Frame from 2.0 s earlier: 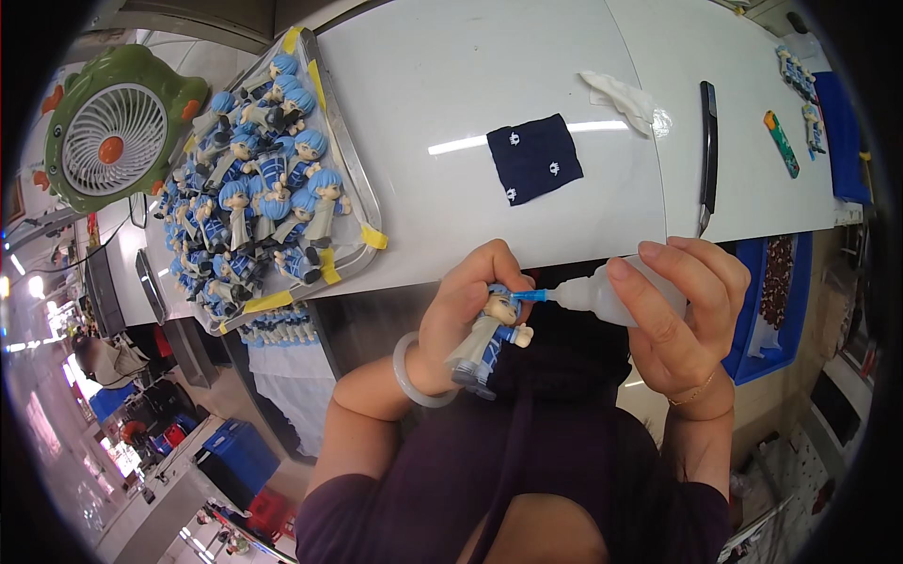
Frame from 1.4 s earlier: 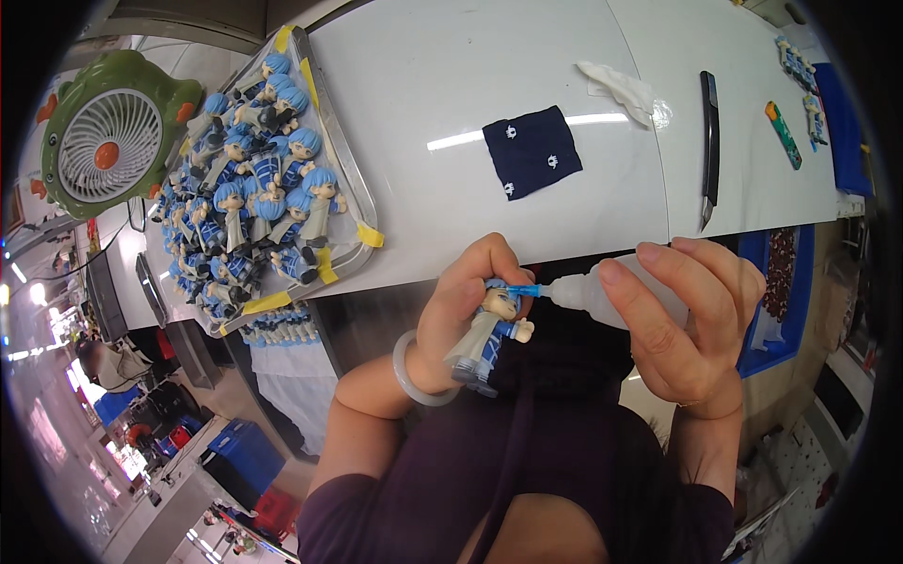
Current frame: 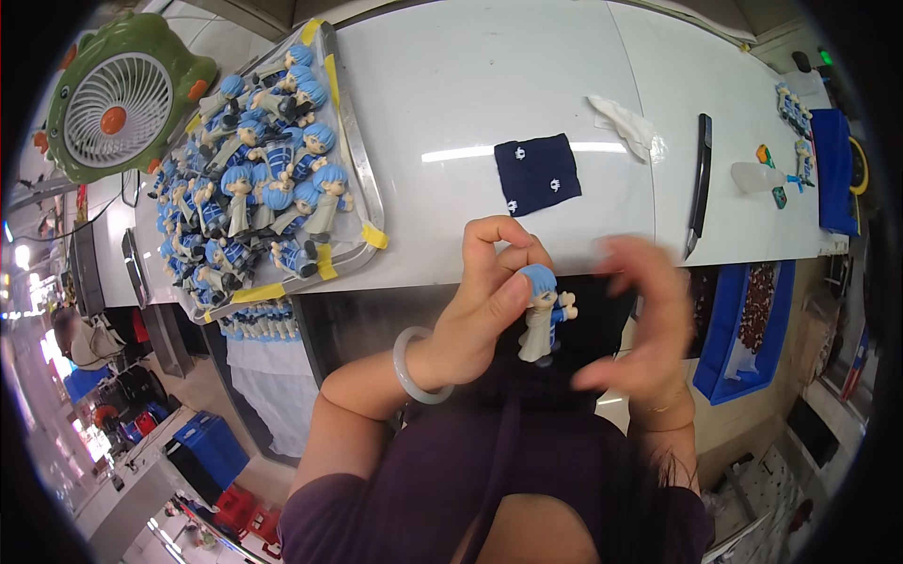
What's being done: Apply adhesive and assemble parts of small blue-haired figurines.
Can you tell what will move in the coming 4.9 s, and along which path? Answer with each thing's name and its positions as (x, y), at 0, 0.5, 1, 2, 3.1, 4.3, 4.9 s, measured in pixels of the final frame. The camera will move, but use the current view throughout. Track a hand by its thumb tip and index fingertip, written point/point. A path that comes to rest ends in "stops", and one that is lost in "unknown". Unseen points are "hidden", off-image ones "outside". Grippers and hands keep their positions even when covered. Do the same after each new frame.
blue-haired figurine: (540, 313) (546, 317) (531, 303) (529, 332) (534, 322) (532, 296) (529, 286)
left hand: (520, 277)/(527, 241) (525, 310)/(533, 251) (505, 250)/(529, 232) (524, 300)/(522, 247) (523, 309)/(514, 279) (515, 321)/(513, 253) (515, 307)/(518, 246)
right hand: (583, 346)/(643, 243) (542, 371)/(555, 294) (523, 367)/(547, 256) (536, 378)/(546, 290) (523, 363)/(537, 275) (541, 332)/(537, 277) (531, 329)/(561, 265)

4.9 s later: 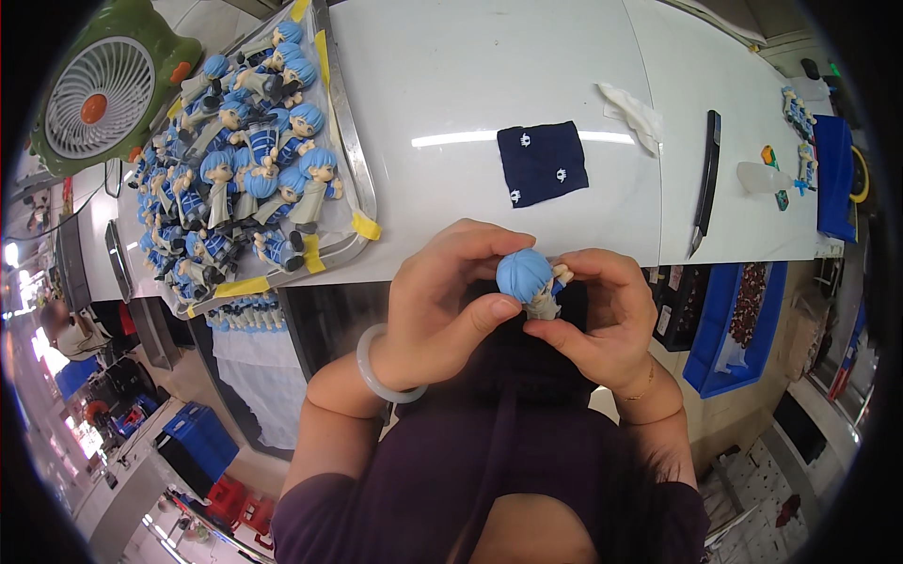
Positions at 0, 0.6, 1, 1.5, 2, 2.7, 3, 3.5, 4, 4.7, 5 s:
blue-haired figurine: (531, 283) (533, 282) (540, 262) (539, 275) (537, 301) (530, 323) (531, 318) (534, 315) (534, 315) (516, 289) (446, 246)
translucent glue bottle with blue nozzle: (762, 178) (762, 178) (765, 184) (754, 227) (649, 280) (657, 309) (660, 318) (660, 317) (664, 323) (755, 246) (771, 184)
left hand: (518, 308)/(521, 241) (536, 311)/(557, 243) (514, 258)/(577, 234) (540, 291)/(563, 228) (549, 377)/(570, 308) (549, 379)/(565, 322) (551, 372)/(562, 322) (552, 363)/(581, 309) (552, 364)/(580, 307) (533, 364)/(528, 235) (468, 309)/(440, 180)
right hand: (531, 327)/(564, 261) (540, 312)/(591, 249) (772, 198)/(800, 190) (758, 234)/(755, 203) (643, 307)/(633, 262) (652, 307)/(657, 287) (652, 320)/(655, 311) (646, 322)/(653, 312) (646, 332)/(653, 323) (733, 244)/(752, 219) (772, 189)/(774, 177)

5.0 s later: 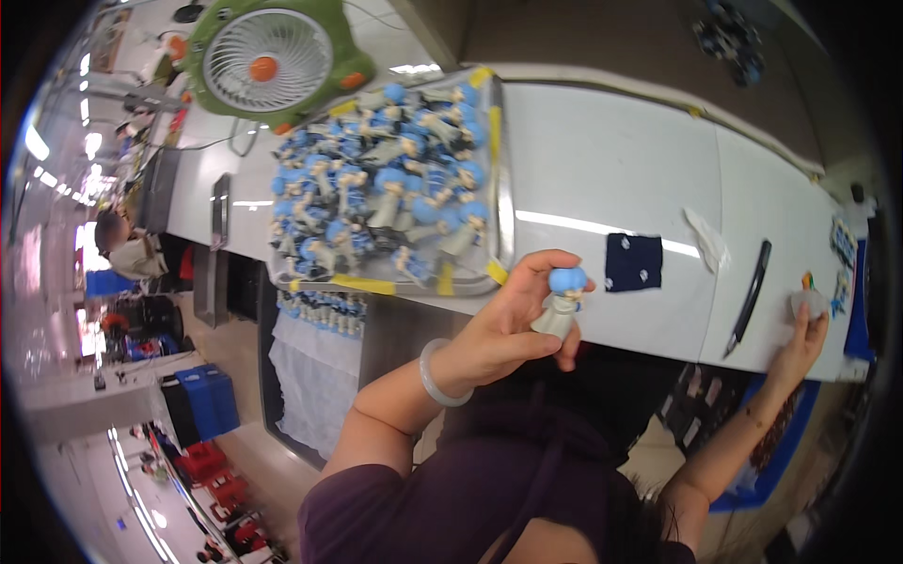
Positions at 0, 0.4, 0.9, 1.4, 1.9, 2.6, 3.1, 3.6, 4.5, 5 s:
blue-haired figurine: (560, 302) (321, 163) hidden hidden hidden hidden hidden hidden hidden hidden
translucent glue bottle with blue nozzle: (807, 305) (812, 307) (799, 296) (801, 295) (803, 294) (803, 294) (803, 294) (808, 285) (668, 376) (673, 379)
blue-haired figurine: hidden hidden hidden (714, 24) (676, 312) (641, 445) (635, 404) (575, 400) (583, 384) (582, 383)
left hand: (562, 349)/(567, 256) (336, 182)/(306, 143) (565, 108)/(586, 72) (706, 26)/(706, 24) (672, 312)/(668, 301) (631, 448)/(663, 395) (627, 398)/(650, 374) (573, 366)/(605, 371) (567, 338)/(602, 350) (567, 338)/(600, 352)
right hand: (807, 309)/(812, 298) (806, 304)/(813, 290) (792, 300)/(805, 289) (789, 299)/(812, 284) (733, 361)/(759, 338) (660, 423)/(669, 379) (782, 376)/(796, 363) (806, 283)/(809, 276) (676, 381)/(679, 354) (678, 387)/(676, 364)

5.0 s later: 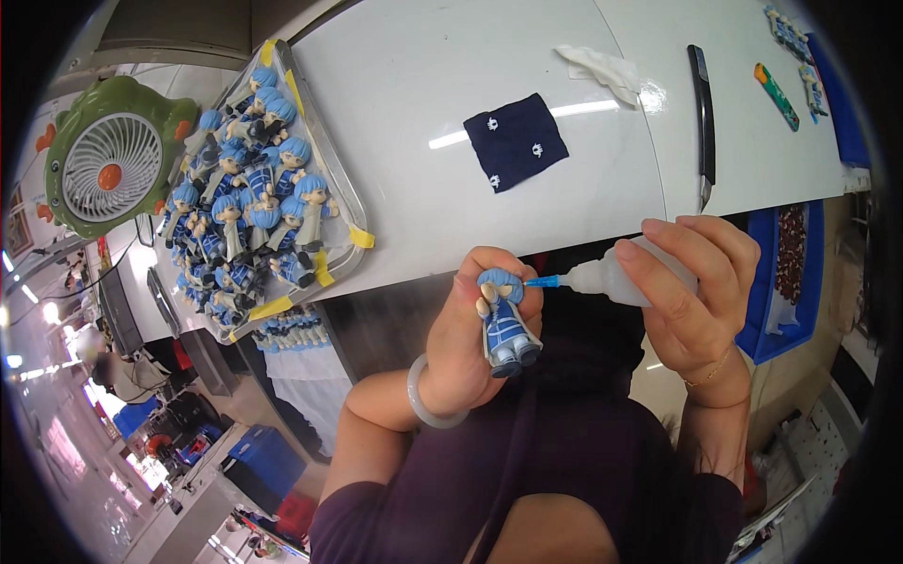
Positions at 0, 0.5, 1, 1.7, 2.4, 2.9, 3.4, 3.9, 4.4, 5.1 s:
translucent glue bottle with blue nozzle: (631, 272) (629, 284) (628, 291) (756, 110) stops
blue-haired figurine: (505, 321) (508, 322) (510, 321) (557, 320) (574, 328) (555, 328) (590, 266) (577, 227) (565, 224) (491, 230)
crumpled white tissue: (601, 72) (601, 72) (601, 72) (601, 72) (601, 72) (601, 72) (601, 72) (601, 72) (601, 72) (563, 64)
left hand: (457, 277)/(516, 273) (461, 277)/(517, 271) (462, 273)/(519, 269) (511, 316)/(554, 240) (532, 300)/(583, 254) (523, 310)/(569, 265) (544, 258)/(587, 225) (521, 209)/(566, 146) (518, 207)/(553, 162) (455, 204)/(492, 180)
right hand: (645, 277)/(624, 252) (641, 291)/(624, 273) (643, 300)/(626, 283) (760, 125)/(786, 110) (576, 344)/(583, 312) (565, 338)/(566, 313) (568, 283)/(592, 247) (559, 236)/(580, 201) (549, 229)/(570, 184) (621, 98)/(601, 56)

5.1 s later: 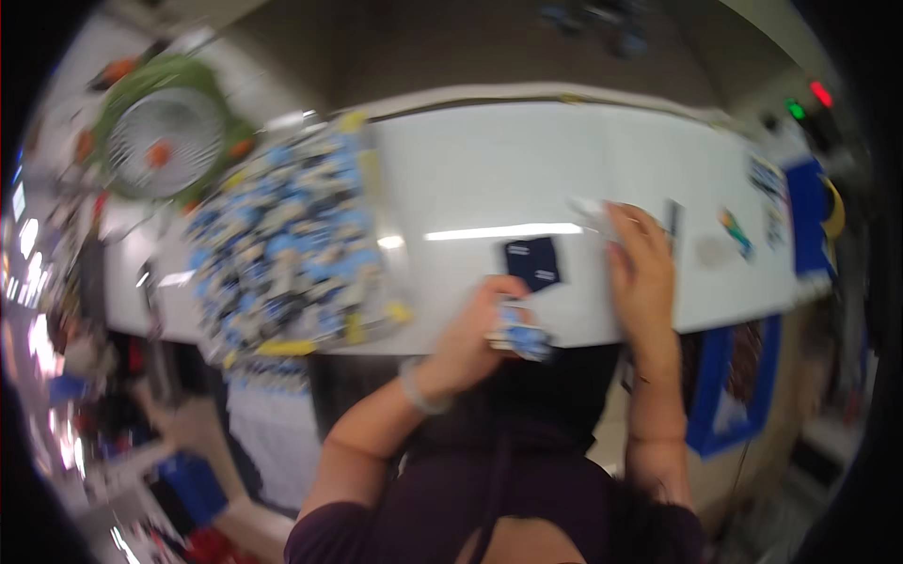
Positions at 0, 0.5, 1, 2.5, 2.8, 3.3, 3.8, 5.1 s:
blue-haired figurine: (519, 330) (568, 345) (575, 355) (565, 394) (545, 378) (540, 347) (536, 340) (561, 330)
crumpled white tissue: (594, 219) (559, 316) (572, 342) (623, 236) (623, 236) (567, 278) (535, 313) (545, 308)
left hand: (503, 307)/(526, 295) (557, 311)/(571, 304) (571, 322)/(581, 310) (553, 359)/(574, 323) (531, 331)/(558, 307) (522, 313)/(535, 297) (527, 305)/(538, 297) (551, 297)/(561, 292)
right hand: (627, 252)/(622, 221) (592, 316)/(588, 312) (586, 352)/(571, 334) (557, 395)/(568, 385) (573, 372)/(573, 353) (602, 285)/(593, 269) (560, 340)/(542, 323) (578, 322)/(562, 314)

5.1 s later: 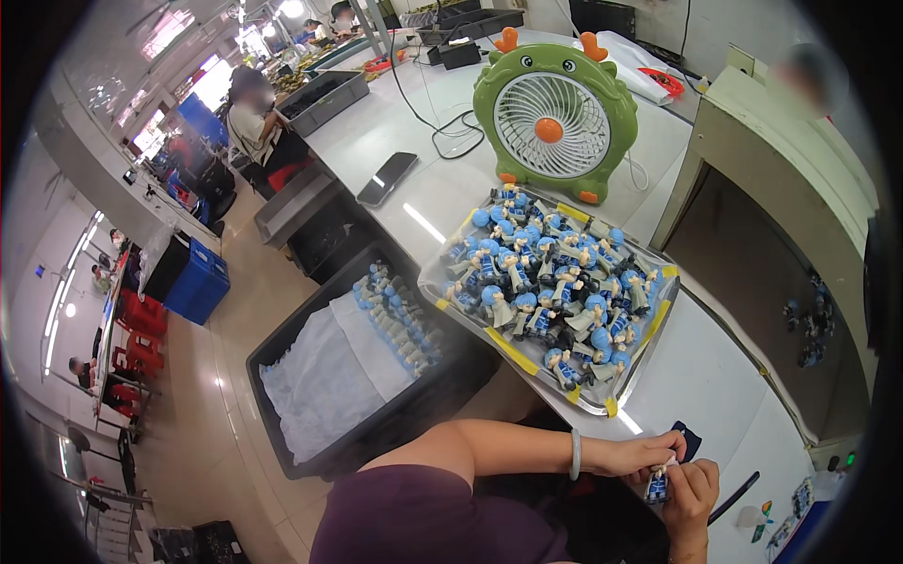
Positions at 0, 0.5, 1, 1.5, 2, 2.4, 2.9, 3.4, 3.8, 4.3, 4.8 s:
blue-haired figurine: (657, 484) (656, 489) (650, 492) (656, 481) (642, 473) (640, 481) (645, 481) (657, 487) (651, 488) (632, 496) (633, 490)
crumpled white tissue: (669, 462) (670, 465) (667, 471) (668, 458) (745, 440) (721, 449) stops
left hand: (671, 459)/(676, 461) (672, 466)/(680, 467) (668, 467)/(681, 465) (670, 460)/(681, 460) (662, 445)/(669, 446) (659, 453)/(670, 453) (665, 452)/(672, 457) (665, 458)/(667, 470) (662, 471)/(667, 473) (644, 483)/(646, 491) (655, 478)/(644, 497)
right hand: (672, 485)/(674, 472) (672, 482)/(674, 479) (668, 483)/(671, 478) (670, 479)/(672, 474) (744, 450)/(754, 442) (631, 510)/(662, 491) (626, 504)/(647, 491) (629, 516)/(660, 497) (615, 509)/(653, 499) (748, 520)/(768, 521) (749, 513)/(757, 506)

